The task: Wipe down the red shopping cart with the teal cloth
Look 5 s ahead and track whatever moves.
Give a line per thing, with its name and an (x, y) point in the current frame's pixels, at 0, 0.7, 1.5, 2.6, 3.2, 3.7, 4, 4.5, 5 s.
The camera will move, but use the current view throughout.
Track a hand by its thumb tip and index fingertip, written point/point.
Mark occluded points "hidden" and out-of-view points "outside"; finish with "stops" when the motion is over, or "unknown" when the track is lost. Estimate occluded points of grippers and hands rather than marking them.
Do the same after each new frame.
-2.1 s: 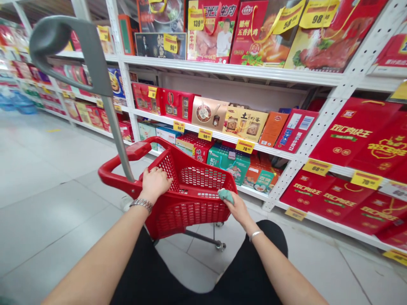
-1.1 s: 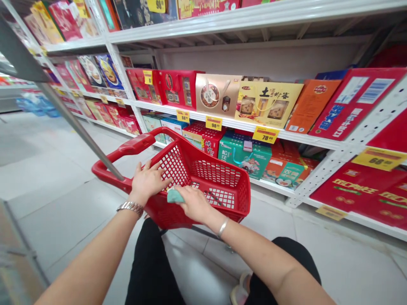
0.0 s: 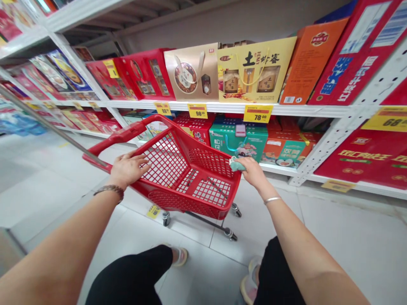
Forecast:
red shopping cart: (178, 171) (181, 175) (180, 181) (186, 174) (189, 168) (179, 182) (176, 187) (181, 180) (182, 182)
teal cloth: (237, 165) (195, 231) (213, 182) (198, 203) (169, 234) (200, 183) (206, 170) (177, 223) (206, 177)
left hand: (148, 165)/(149, 164) (178, 180)/(172, 171) (166, 177)/(165, 172) (156, 185)/(153, 172) (159, 205)/(155, 191) (155, 228)/(157, 208) (153, 232)/(153, 217) (158, 230)/(159, 215) (165, 227)/(164, 220)
right hand: (242, 170)/(232, 165) (204, 230)/(193, 232) (218, 187)/(206, 181) (203, 206)/(194, 204) (179, 234)/(176, 233) (208, 180)/(200, 180) (214, 172)/(203, 165) (188, 214)/(177, 215) (209, 187)/(199, 172)

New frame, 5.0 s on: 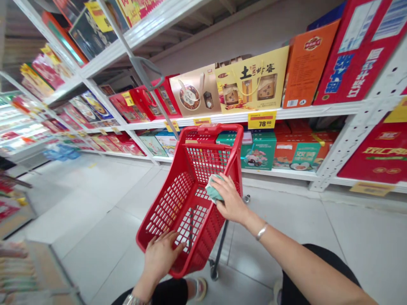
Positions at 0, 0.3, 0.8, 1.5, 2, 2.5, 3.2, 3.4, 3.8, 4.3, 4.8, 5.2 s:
red shopping cart: (194, 195) (195, 192) (205, 196) (219, 198) (212, 196) (200, 184) (202, 175) (206, 176) (205, 180) stops
teal cloth: (215, 189) (197, 238) (232, 191) (253, 183) (252, 187) (255, 187) (236, 180) (244, 177) (255, 170) (197, 196) (221, 187) (251, 169)
left hand: (180, 242)/(179, 234) (180, 243)/(180, 236) (227, 261)/(222, 242) (200, 189)/(196, 183) (191, 177)/(183, 182) (184, 176)/(176, 186) (221, 174)/(212, 182) (223, 178)/(216, 180) (191, 178)/(186, 169) (194, 179)/(191, 169) stops
right hand: (220, 200)/(208, 185) (203, 252)/(189, 239) (234, 189)/(225, 180) (252, 183)/(243, 175) (252, 188)/(242, 180) (257, 188)/(247, 180) (240, 184)/(234, 174) (244, 180)/(240, 174) (255, 172)/(252, 168) (201, 202)/(190, 196) (230, 189)/(222, 186) (250, 175)/(249, 166)

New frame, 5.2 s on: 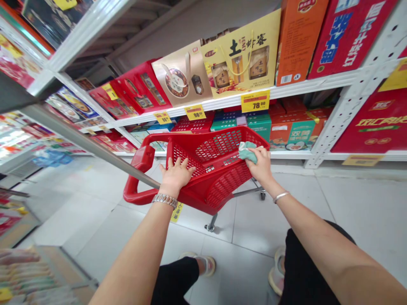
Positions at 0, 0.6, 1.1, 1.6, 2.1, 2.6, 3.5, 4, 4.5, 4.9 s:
red shopping cart: (202, 168) (201, 165) (199, 168) (197, 170) (195, 173) (194, 177) stops
teal cloth: (247, 152) (199, 184) (262, 151) (201, 189) (220, 178) (245, 153) (241, 159) (222, 171) (193, 185) (243, 163)
right hand: (246, 159)/(245, 150) (208, 185)/(195, 181) (266, 159)/(260, 151) (207, 190)/(198, 187) (229, 175)/(219, 173) (243, 158)/(242, 151) (241, 163)/(237, 155) (220, 176)/(218, 166) (196, 193)/(187, 181) (244, 164)/(236, 157)

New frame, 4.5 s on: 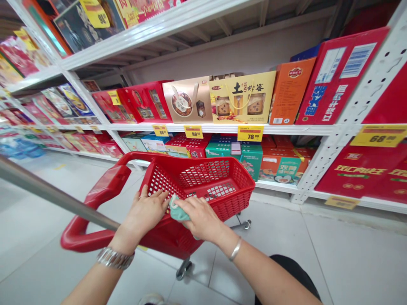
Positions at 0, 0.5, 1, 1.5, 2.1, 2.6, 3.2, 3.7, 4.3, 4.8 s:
red shopping cart: (184, 202) (183, 202) (184, 202) (183, 205) (188, 204) (186, 206) (187, 206) (182, 204) (180, 209) (181, 211)
teal cloth: (179, 210) (233, 191) (213, 196) (206, 202) (218, 194) (187, 214) (236, 191) (230, 202) (182, 222) (245, 193)
left hand: (163, 202)/(168, 196) (162, 202)/(168, 200) (165, 203)/(166, 196) (167, 204)/(170, 201) (175, 202)/(175, 198) (171, 205)/(172, 198) (173, 205)/(175, 200) (158, 204)/(158, 194) (158, 210)/(157, 199) unknown
right hand: (180, 220)/(173, 204) (234, 192)/(228, 183) (215, 202)/(209, 192) (209, 205)/(201, 194) (220, 199)/(214, 189) (192, 222)/(182, 207) (239, 196)/(232, 186) (227, 207)/(221, 196) (183, 234)/(176, 215) (243, 187)/(240, 180)

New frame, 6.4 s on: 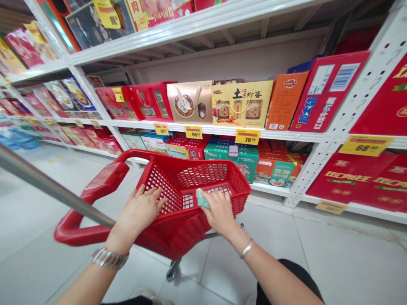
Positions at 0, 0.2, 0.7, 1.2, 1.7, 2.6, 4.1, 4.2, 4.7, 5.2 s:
teal cloth: (202, 199) (185, 203) (217, 195) (262, 176) (228, 192) (216, 197) (193, 210) (201, 206) (214, 201) (213, 198)
left hand: (162, 198)/(162, 193) (165, 194)/(164, 185) (173, 193)/(170, 189) (174, 195)/(171, 192) (174, 195)/(171, 193) (176, 194)/(174, 193) (174, 194)/(171, 194) (173, 194)/(171, 194) (175, 193)/(172, 193) (186, 205)/(184, 191)
right hand: (203, 207)/(201, 195) (190, 216)/(179, 202) (224, 200)/(216, 192) (272, 182)/(269, 168) (236, 198)/(222, 187) (228, 199)/(212, 193) (206, 208)/(193, 204) (214, 201)/(202, 202) (221, 203)/(210, 194) (218, 198)/(206, 190)

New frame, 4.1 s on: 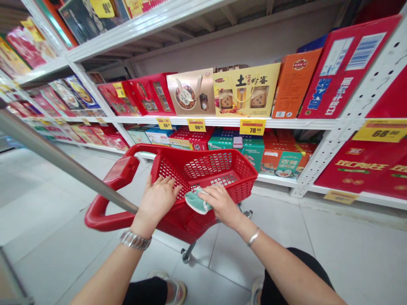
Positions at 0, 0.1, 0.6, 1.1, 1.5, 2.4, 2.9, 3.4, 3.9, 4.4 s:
teal cloth: (198, 201) (206, 197) (219, 192) (217, 189) (197, 206) (217, 197) (212, 195) (237, 185) (200, 202) (228, 187)
left hand: (178, 186)/(176, 186) (178, 186)/(176, 186) (180, 185)/(177, 185) (191, 197)/(188, 183) (190, 195)/(186, 182) (192, 196)/(185, 183) stops
right hand: (211, 199)/(198, 196) (219, 192)/(207, 193) (226, 194)/(214, 185) (223, 190)/(211, 182) (203, 202)/(191, 199) (221, 196)/(210, 192) (217, 195)/(205, 189) (243, 188)/(230, 179) (205, 201)/(192, 194) (238, 189)/(226, 183)

